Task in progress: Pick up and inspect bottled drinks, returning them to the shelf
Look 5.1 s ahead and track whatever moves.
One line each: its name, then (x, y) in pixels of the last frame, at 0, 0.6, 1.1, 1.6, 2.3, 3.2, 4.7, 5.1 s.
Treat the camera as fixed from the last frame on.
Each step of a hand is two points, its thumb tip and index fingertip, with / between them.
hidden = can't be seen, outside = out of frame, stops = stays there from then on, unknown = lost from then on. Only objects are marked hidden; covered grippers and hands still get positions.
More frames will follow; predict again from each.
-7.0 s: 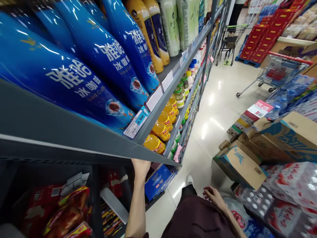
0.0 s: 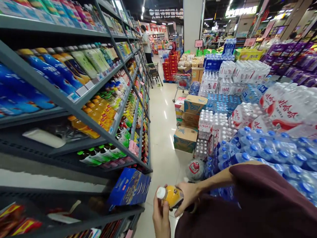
orange juice bottle with navy label and white cap: (172, 196) (197, 167) (195, 174) (197, 177) (195, 182) stops
left hand: (165, 200)/(159, 189) (201, 184)/(192, 169) (199, 190)/(192, 177) (193, 187)/(191, 178) (192, 193)/(190, 183) stops
right hand: (181, 219)/(173, 203) (195, 155)/(189, 161) (189, 166)/(186, 170) (189, 170)/(186, 170) (191, 161)/(187, 175) stops

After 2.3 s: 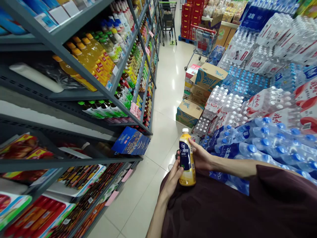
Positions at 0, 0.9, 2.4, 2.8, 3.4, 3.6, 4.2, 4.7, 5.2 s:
left hand: (181, 167)/(182, 157) (179, 168)/(181, 157) (180, 167)/(181, 157) (180, 167)/(181, 157) (181, 167)/(182, 157) (182, 167)/(183, 158) (185, 165)/(183, 159) (187, 174)/(182, 155) (193, 177)/(181, 155)
right hand: (188, 139)/(180, 151) (190, 137)/(179, 150) (190, 138)/(179, 150) (190, 138)/(179, 149) (190, 138)/(179, 150) (190, 138)/(179, 150) (184, 147)/(180, 152) (184, 152)/(178, 149) (182, 155)/(177, 155)

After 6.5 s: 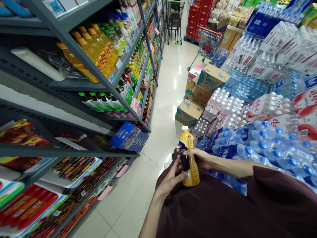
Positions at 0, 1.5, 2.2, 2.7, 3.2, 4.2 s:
left hand: (185, 173)/(181, 154) (183, 167)/(181, 154) stops

